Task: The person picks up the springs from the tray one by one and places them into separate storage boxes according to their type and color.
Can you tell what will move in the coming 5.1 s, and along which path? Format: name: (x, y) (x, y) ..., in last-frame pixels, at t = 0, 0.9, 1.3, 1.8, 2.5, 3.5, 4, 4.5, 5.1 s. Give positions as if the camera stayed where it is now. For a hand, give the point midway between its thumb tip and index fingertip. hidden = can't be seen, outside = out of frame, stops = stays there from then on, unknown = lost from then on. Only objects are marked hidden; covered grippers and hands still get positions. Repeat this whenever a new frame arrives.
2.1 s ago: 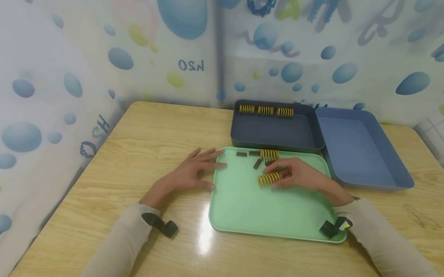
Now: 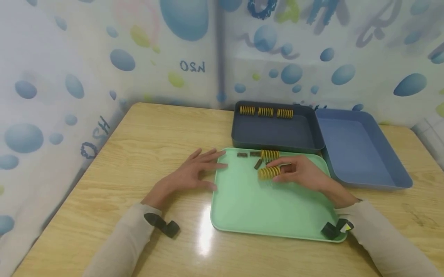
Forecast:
large yellow spring: (269, 172) (267, 138) (263, 129) (259, 123) (258, 120) (256, 118) stops
right hand: (268, 173) (265, 139) (260, 130) (255, 124) (254, 121) (255, 117) (256, 115) (261, 112) (270, 123)

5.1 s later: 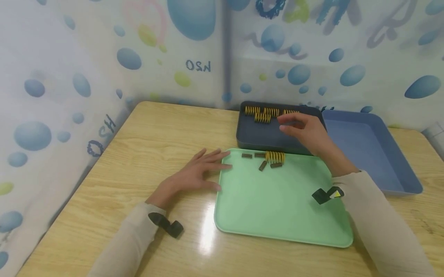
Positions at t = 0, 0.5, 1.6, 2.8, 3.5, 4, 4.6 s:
small brown spring: (276, 165) (276, 165) (276, 164) (282, 178) (282, 178) (283, 177) (300, 156)
right hand: (276, 124) (280, 143) (278, 168) (279, 179) (279, 180) (279, 178) (298, 157)

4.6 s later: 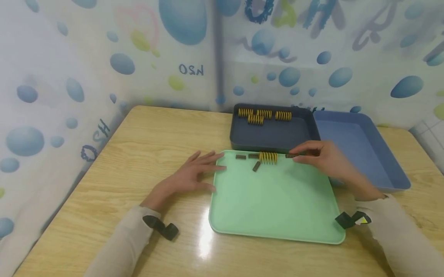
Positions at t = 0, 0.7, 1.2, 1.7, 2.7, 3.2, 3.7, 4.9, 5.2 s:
small brown spring: (291, 155) (321, 125) (331, 114) (333, 113) (324, 123) (323, 124) (325, 120) stops
right hand: (290, 156) (317, 128) (326, 117) (328, 115) (321, 124) (320, 126) (324, 122) (304, 129) (286, 139)

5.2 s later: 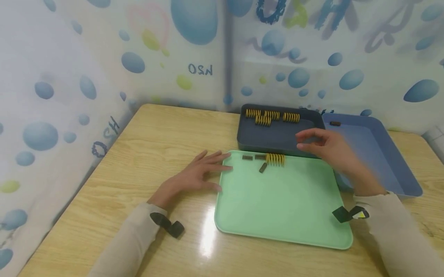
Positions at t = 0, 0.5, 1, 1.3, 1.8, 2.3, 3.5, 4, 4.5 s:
small brown spring: (263, 168) (263, 168) (263, 168) (263, 167) (264, 169) (268, 172) (276, 179) stops
right hand: (294, 141) (274, 157) (263, 169) (262, 172) (262, 173) (263, 174) (273, 180) (274, 181) (276, 178)

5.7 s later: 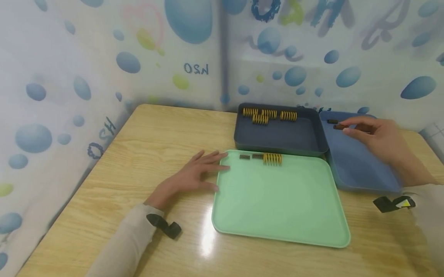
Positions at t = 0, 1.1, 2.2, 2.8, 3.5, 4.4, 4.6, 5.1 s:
small brown spring: (340, 126) (351, 119) (346, 126) stops
right hand: (340, 129) (349, 120) (346, 127) (349, 125) (350, 122) (324, 123) (315, 130) (295, 145)

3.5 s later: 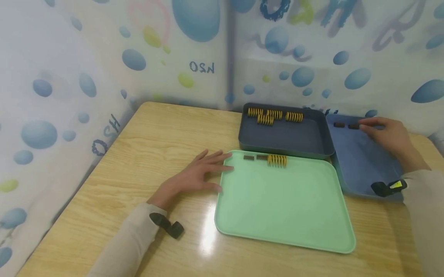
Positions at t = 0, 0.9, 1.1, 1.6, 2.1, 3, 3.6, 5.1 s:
right hand: (358, 124) (332, 126) (322, 132) (302, 147) (282, 160) (277, 164) (275, 169) (278, 168)

